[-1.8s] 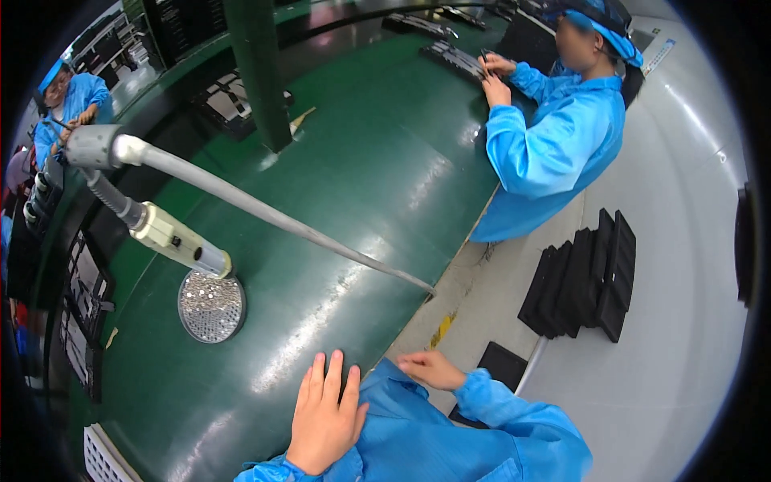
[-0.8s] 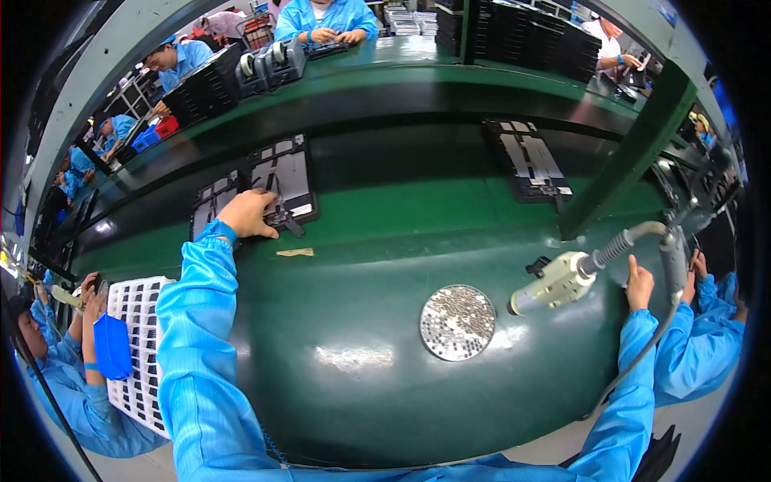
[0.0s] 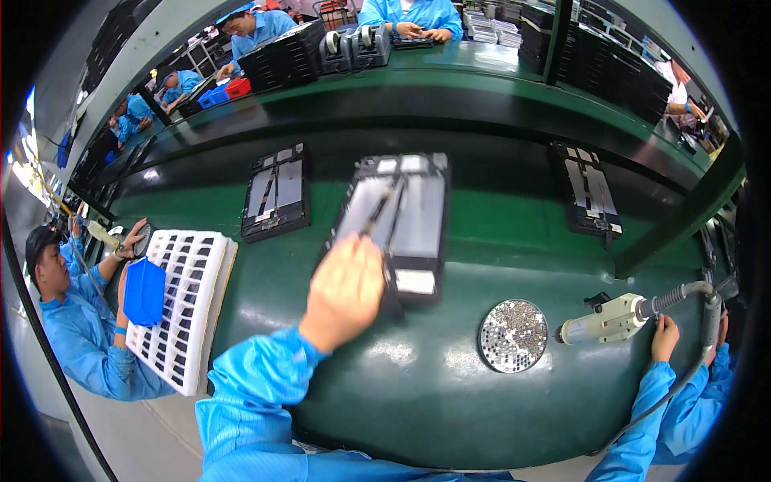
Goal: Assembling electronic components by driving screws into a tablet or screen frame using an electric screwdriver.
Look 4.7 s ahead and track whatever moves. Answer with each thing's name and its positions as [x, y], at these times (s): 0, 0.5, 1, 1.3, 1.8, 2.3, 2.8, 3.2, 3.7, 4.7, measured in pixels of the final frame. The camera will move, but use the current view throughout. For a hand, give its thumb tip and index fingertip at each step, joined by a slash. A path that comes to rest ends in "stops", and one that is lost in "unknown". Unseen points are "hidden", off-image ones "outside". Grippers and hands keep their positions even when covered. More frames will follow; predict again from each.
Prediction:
pale green electric screwdriver: [608, 321] [608, 321] [608, 321] [608, 321] [608, 321] [608, 321] [615, 299] [636, 319] [634, 327] [599, 352]
black tablet frame with silver panel: [392, 227] [400, 286] [400, 286] [400, 286] [404, 287] [404, 305] [399, 307] [401, 311] [405, 305] [426, 327]
left hand: [364, 272]/[371, 247] [300, 279]/[297, 270] [264, 207]/[260, 207] [345, 328]/[345, 274] [361, 358]/[380, 331] [377, 385]/[387, 356] [394, 403]/[415, 387] [421, 403]/[425, 390] [413, 400]/[436, 384] [456, 419]/[475, 412]
right hand: [662, 317]/[662, 317] [667, 321]/[667, 332] [691, 363]/[688, 363] [629, 471]/[622, 477] [588, 356]/[598, 346] [574, 363]/[615, 336] [584, 293]/[599, 263] [614, 309]/[628, 275] [622, 337]/[633, 289] [585, 379]/[601, 342]

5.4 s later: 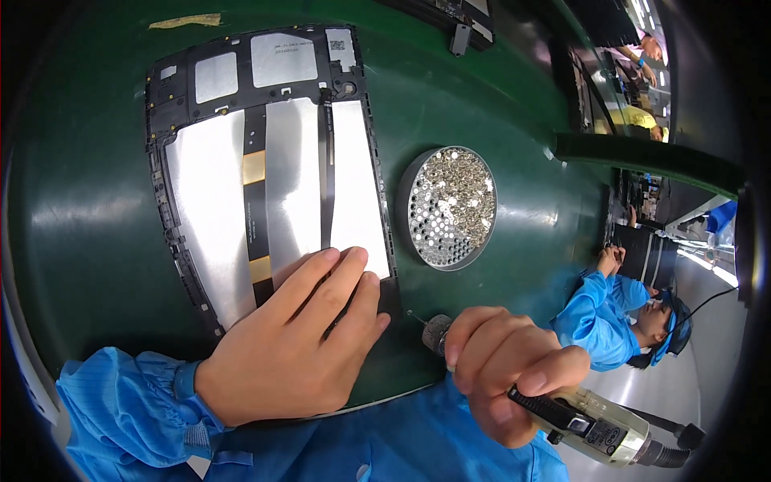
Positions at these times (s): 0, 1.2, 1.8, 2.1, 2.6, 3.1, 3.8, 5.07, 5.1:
pale green electric screwdriver: [566, 410] [593, 384] [593, 321] [594, 318] [576, 423] [526, 455] [611, 361] [598, 274] [596, 275]
black tablet frame with silver panel: [271, 187] [269, 188] [275, 195] [282, 193] [291, 201] [286, 203] [289, 199] hidden hidden
black tablet frame with silver panel: [448, 12] [448, 12] [448, 12] [448, 12] [448, 12] [448, 12] [448, 12] outside outside
left hand: [360, 339]/[369, 317] [356, 337]/[370, 318] [336, 349]/[359, 335] [344, 353]/[366, 340] [348, 356]/[360, 344] [348, 356]/[354, 343] [347, 341]/[359, 334] outside outside
right hand: [481, 410]/[534, 385] [534, 393]/[587, 360] [520, 302]/[558, 260] [524, 301]/[557, 263] [517, 431]/[568, 404] [430, 438]/[479, 427] [574, 357]/[616, 313] [576, 253]/[595, 234] [574, 251]/[594, 233]

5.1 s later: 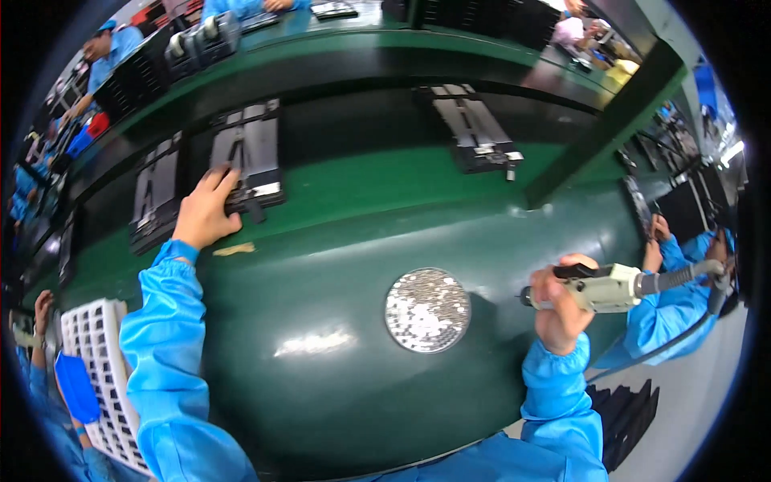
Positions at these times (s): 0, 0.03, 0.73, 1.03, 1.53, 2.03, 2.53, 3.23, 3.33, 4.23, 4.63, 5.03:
pale green electric screwdriver: [593, 289] [592, 290] [594, 294] [588, 304] [584, 307] [555, 340] [556, 337] [527, 331] [524, 333] [509, 368] [474, 402] [478, 401]
black tablet frame with silver panel: [247, 154] [248, 154] [309, 345] [313, 345] [319, 336] [315, 333] [315, 330] [327, 319] [326, 319] [329, 315] stops
left hand: [233, 214]/[241, 168] [230, 212]/[240, 166] [299, 415]/[298, 382] [352, 432]/[368, 412] [381, 418]/[379, 404] [376, 424]/[378, 412] [368, 422]/[379, 408] [387, 414]/[403, 398] [386, 413]/[404, 397] [393, 403]/[408, 390] stops
right hand: [554, 287]/[570, 257] [551, 287]/[568, 257] [553, 291]/[561, 256] [553, 300]/[558, 269] [551, 306]/[557, 270] [526, 345]/[538, 300] [533, 345]/[542, 294] [499, 351]/[504, 293] [488, 342]/[501, 301] [494, 376]/[506, 335] [437, 416]/[448, 389] [437, 418]/[443, 386]

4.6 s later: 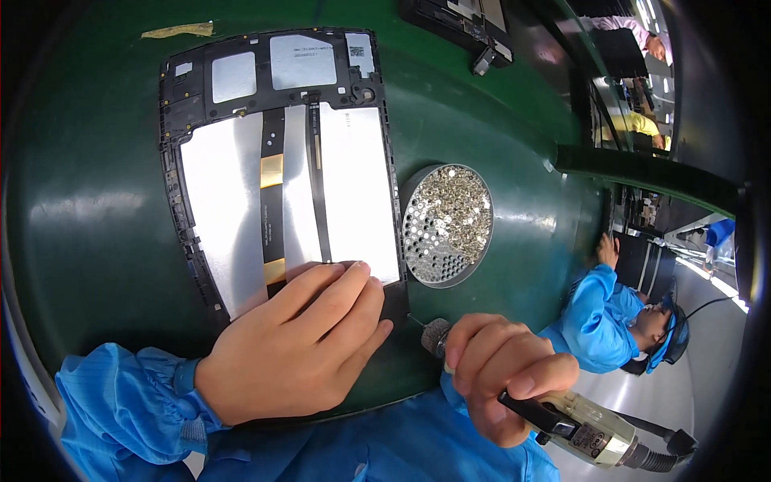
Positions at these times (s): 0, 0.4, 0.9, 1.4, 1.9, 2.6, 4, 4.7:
pale green electric screwdriver: [557, 412] [556, 410] [584, 334] [579, 322] [591, 335] [517, 453] [601, 334] [596, 302]
black tablet frame with silver panel: [284, 181] [282, 180] [285, 178] [281, 175] [282, 179] [280, 189] [147, 223] hidden
black tablet frame with silver panel: [460, 20] [460, 20] [460, 20] [460, 20] [460, 20] [460, 20] [460, 20] outside
left hand: [359, 339]/[381, 324] [360, 339]/[382, 323] [348, 335]/[378, 324] [343, 337]/[375, 327] [341, 342]/[360, 335] [350, 345]/[355, 332] [271, 344]/[278, 310] outside
right hand: [474, 408]/[522, 386] [465, 405]/[511, 379] [547, 324]/[578, 287] [540, 306]/[571, 270] [559, 328]/[594, 287] [422, 439]/[475, 429] [568, 315]/[593, 284] [566, 279]/[591, 260]

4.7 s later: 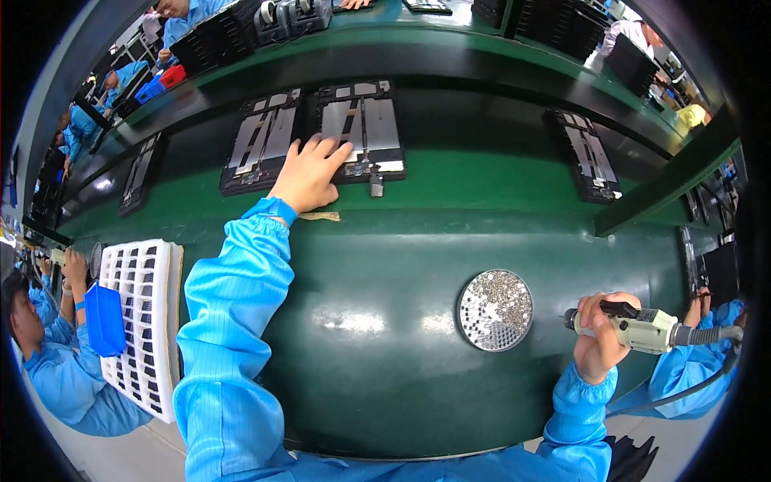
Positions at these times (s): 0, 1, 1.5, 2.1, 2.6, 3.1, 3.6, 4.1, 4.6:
pale green electric screwdriver: [632, 328] [627, 329] [624, 328] [622, 327] [581, 350] [559, 333] [565, 372] [534, 379] [539, 388]
black tablet frame with silver panel: [359, 130] [387, 302] [388, 303] [386, 302] [392, 292] stops
left hand: [323, 183]/[348, 145] [379, 392]/[398, 365] [415, 377]/[422, 363] [416, 401]/[423, 388] [423, 394]/[433, 384] [433, 392]/[445, 384] [445, 388]/[458, 374] stops

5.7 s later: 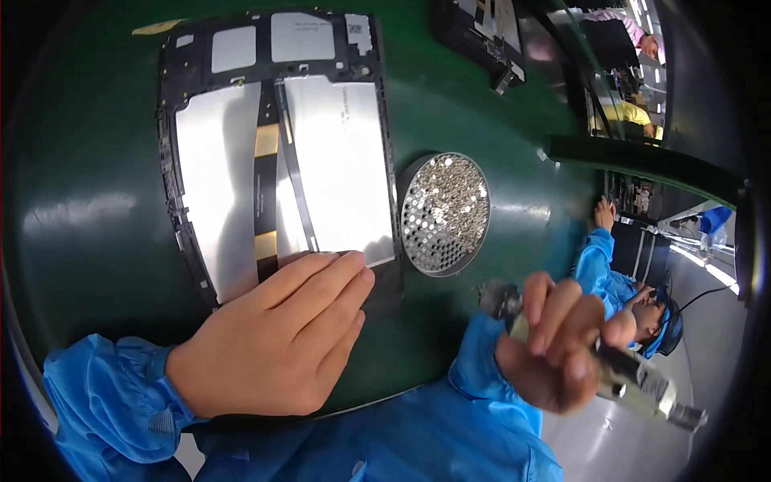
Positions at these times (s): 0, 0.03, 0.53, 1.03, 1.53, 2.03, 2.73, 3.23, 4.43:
pale green electric screwdriver: [608, 368] [603, 372] [561, 418] [560, 408] [604, 368] [595, 348] [601, 319] [586, 297] [598, 314]
black tablet frame with silver panel: [279, 163] [282, 161] [303, 166] [312, 162] [219, 155] [175, 148] hidden hidden hidden
black tablet frame with silver panel: [482, 34] [482, 34] [482, 34] [482, 34] [482, 34] [482, 34] outside outside [208, 204]
left hand: [338, 330]/[351, 314] [339, 329]/[352, 313] [366, 330]/[371, 317] [367, 326]/[371, 316] [304, 338]/[301, 324] [271, 335]/[274, 315] [308, 5]/outside outside [271, 342]/[282, 330]
right hand: [566, 363]/[610, 321] [566, 385]/[613, 346] [473, 417]/[527, 390] [462, 402]/[514, 375] [562, 362]/[602, 320] [552, 332]/[586, 296] [562, 294]/[597, 249] [548, 276]/[586, 237] [564, 296]/[591, 243]

